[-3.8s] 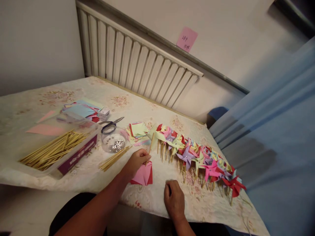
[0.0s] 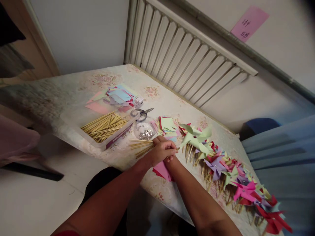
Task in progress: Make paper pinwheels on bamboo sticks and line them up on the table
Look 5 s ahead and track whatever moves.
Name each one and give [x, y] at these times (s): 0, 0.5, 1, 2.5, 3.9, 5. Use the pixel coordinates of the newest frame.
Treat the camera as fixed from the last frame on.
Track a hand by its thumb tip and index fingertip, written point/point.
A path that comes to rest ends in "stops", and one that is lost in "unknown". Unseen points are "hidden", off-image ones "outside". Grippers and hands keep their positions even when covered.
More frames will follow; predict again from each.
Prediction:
pale green paper pinwheel: [195, 137] [195, 138] [197, 138] [197, 147] [199, 153] [201, 159]
single bamboo stick: hidden hidden hidden [214, 172] [206, 169] [226, 169]
left hand: [179, 151]/[174, 152] [178, 151]/[175, 153] [179, 152]/[176, 154] [185, 161]/[181, 158] [184, 164]/[182, 162] [183, 164]/[181, 162]

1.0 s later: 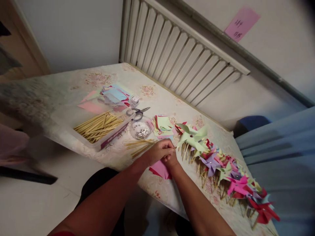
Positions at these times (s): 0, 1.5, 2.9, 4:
pale green paper pinwheel: [191, 136] [192, 145] [194, 151] [195, 157]
single bamboo stick: hidden [208, 168] [201, 166] [219, 165]
left hand: [175, 150]/[171, 152] [180, 159]/[176, 156] [179, 162]/[177, 160] [178, 162]/[176, 160]

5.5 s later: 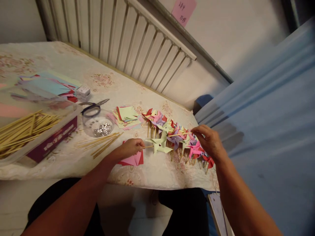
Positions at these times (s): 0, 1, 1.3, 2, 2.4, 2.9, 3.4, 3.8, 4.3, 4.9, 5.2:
pale green paper pinwheel: [160, 145] [158, 148] stops
single bamboo stick: [180, 134] [171, 141] [171, 141] [171, 138] [162, 137] [167, 141] [167, 143] [169, 142] [169, 142] [169, 142] [175, 138]
right hand: [194, 132]/[190, 133] [180, 140]/[177, 143] [180, 139]/[178, 143] [183, 132]/[179, 135] [167, 132]/[168, 136] [174, 133]/[175, 138] [174, 137]/[174, 140] [176, 135]/[174, 139] [174, 136]/[173, 139] [174, 135]/[172, 139] [183, 131]/[180, 134]

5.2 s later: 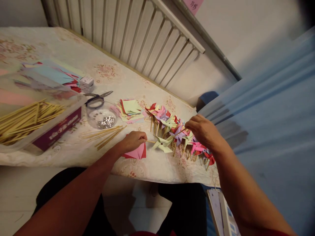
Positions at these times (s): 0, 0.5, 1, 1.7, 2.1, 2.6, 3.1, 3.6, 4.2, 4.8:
pale green paper pinwheel: [161, 144] [156, 121] [154, 117] [153, 118] [155, 118] [153, 118] [151, 116] [156, 126] [166, 143] [170, 145]
single bamboo stick: [179, 133] [168, 144] [158, 147] [155, 142] hidden hidden hidden [158, 144] stops
left hand: [145, 141]/[145, 143] [144, 131]/[141, 133] [146, 131]/[141, 133] [147, 133]/[142, 135] [147, 133]/[143, 135] [147, 135]/[143, 136] [147, 135]/[143, 137] [153, 146]/[149, 147] [165, 166]/[161, 166] [170, 167]/[164, 168]
right hand: [188, 126]/[185, 130] [179, 148]/[178, 149] [164, 143]/[163, 144] [157, 128]/[156, 130] [150, 129]/[150, 132] [148, 129]/[148, 133] [145, 142]/[146, 143] [148, 153]/[147, 154] [165, 168]/[164, 170] [166, 169]/[165, 170]

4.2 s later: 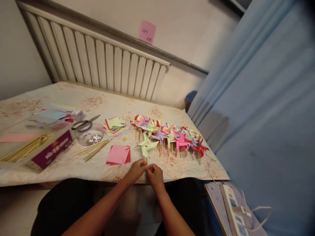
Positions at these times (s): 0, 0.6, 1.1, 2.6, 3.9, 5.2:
pale green paper pinwheel: [146, 146] [151, 147] [158, 147] [194, 141] [197, 143] [200, 144]
left hand: [147, 166]/[145, 167] [152, 167]/[149, 169] [145, 161]/[141, 163] stops
right hand: [148, 169]/[147, 171] [151, 170]/[150, 171] [159, 171]/[158, 170] [193, 159]/[189, 159] [194, 160]/[190, 160] [196, 162]/[193, 161]

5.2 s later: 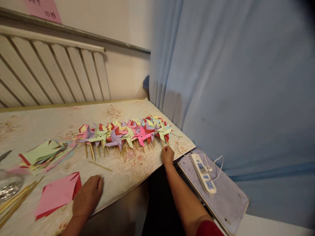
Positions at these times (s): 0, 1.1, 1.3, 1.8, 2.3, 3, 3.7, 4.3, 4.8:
pale green paper pinwheel: [163, 131] [165, 132] [165, 132] [165, 132] [154, 135] [124, 168] stops
red paper pinwheel: [166, 137] [166, 137] [166, 137] [166, 137] [166, 137] [157, 139] [158, 139] [162, 142] [169, 132]
right hand: [165, 149]/[162, 150] [167, 149]/[166, 149] [167, 149]/[166, 150] [166, 150]/[164, 151] [160, 150]/[158, 151] [163, 150]/[161, 150] [172, 147]/[171, 148] [176, 152]/[173, 153] [173, 147]/[170, 147]

